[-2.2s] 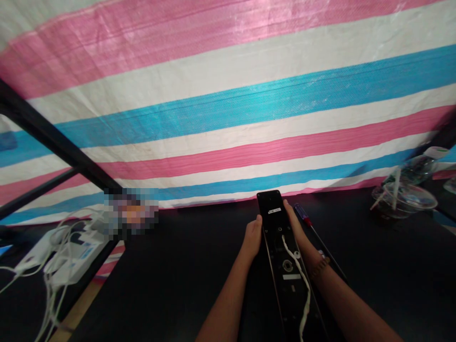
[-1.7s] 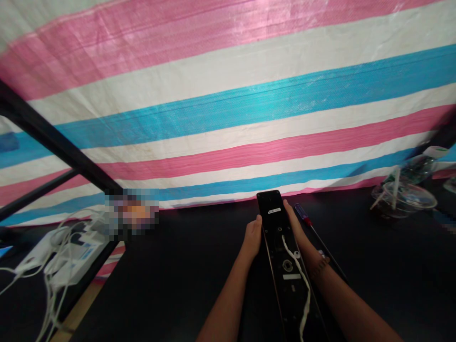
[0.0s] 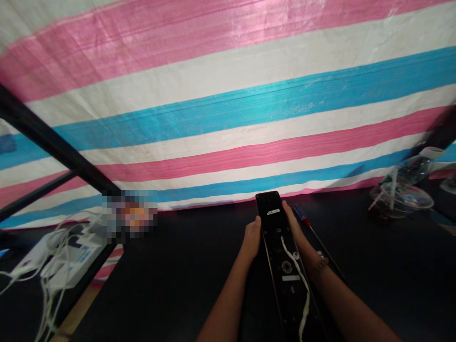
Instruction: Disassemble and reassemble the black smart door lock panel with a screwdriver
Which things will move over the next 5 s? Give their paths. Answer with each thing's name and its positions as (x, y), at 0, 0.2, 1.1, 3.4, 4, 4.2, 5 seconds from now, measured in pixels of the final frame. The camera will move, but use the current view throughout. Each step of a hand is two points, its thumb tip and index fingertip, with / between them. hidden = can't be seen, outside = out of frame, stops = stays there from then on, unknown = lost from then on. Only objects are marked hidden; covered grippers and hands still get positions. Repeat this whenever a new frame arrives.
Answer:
purple and red handled screwdriver: (313, 234) (313, 234) (313, 234) (313, 234) (317, 237) (318, 235) (319, 223)
left hand: (259, 215)/(268, 232) (258, 215)/(268, 232) (259, 215)/(267, 232) (267, 221)/(269, 223) (266, 220)/(270, 223) (265, 219)/(270, 221) (267, 221)/(268, 216)
right hand: (281, 201)/(272, 207) (281, 201)/(272, 206) (281, 201)/(271, 206) (280, 202)/(274, 208) (311, 235)/(315, 239) (313, 227)/(318, 236) (312, 219)/(304, 223)

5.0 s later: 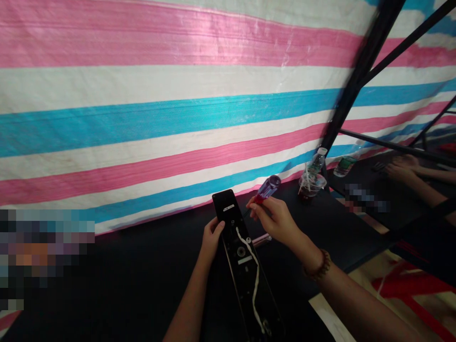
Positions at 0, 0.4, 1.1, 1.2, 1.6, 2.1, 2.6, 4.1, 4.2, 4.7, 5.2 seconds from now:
purple and red handled screwdriver: (253, 206) (266, 227) (274, 225) (276, 227) (270, 224) (265, 216) (265, 223) (236, 177) (236, 177) (227, 180) (225, 177)
right hand: (251, 206)/(248, 211) (266, 226)/(261, 233) (270, 221)/(275, 231) (272, 223)/(274, 231) (266, 223)/(271, 229) (261, 216)/(267, 223) (261, 221)/(266, 227) (236, 176)/(234, 179) (235, 176)/(234, 179) (227, 179)/(224, 184) (226, 176)/(223, 181)

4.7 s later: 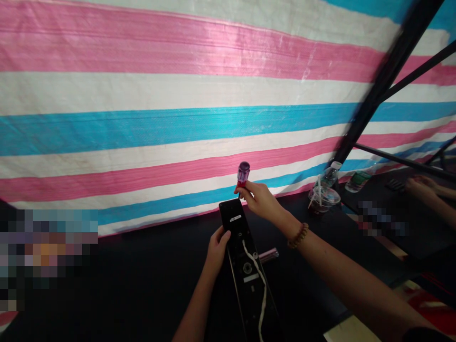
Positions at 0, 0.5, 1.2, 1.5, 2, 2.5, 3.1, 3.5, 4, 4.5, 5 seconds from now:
black smart door lock panel: (248, 271) (247, 270) (249, 272) (250, 273) (250, 274) (250, 274) (250, 274) (244, 275) (240, 273) (237, 270) (237, 269)
purple and red handled screwdriver: (240, 191) (239, 188) (246, 184) (243, 186) (246, 189) (270, 192) (272, 232) (267, 230) stops
left hand: (230, 230)/(232, 225) (231, 230)/(232, 224) (231, 231)/(235, 228) (231, 232)/(235, 227) (231, 232)/(235, 227) (233, 232)/(235, 224) (223, 229)/(252, 232) (220, 228)/(244, 231) (214, 227)/(231, 228) (214, 228)/(232, 226) (211, 227)/(222, 227)
right hand: (238, 189)/(235, 194) (238, 186)/(235, 192) (243, 184)/(243, 189) (240, 186)/(240, 189) (243, 190)/(242, 190) (268, 193)/(263, 191) (271, 231)/(270, 233) (249, 229)/(246, 226) (234, 233)/(232, 221) (235, 230)/(235, 223) (231, 232)/(229, 235)

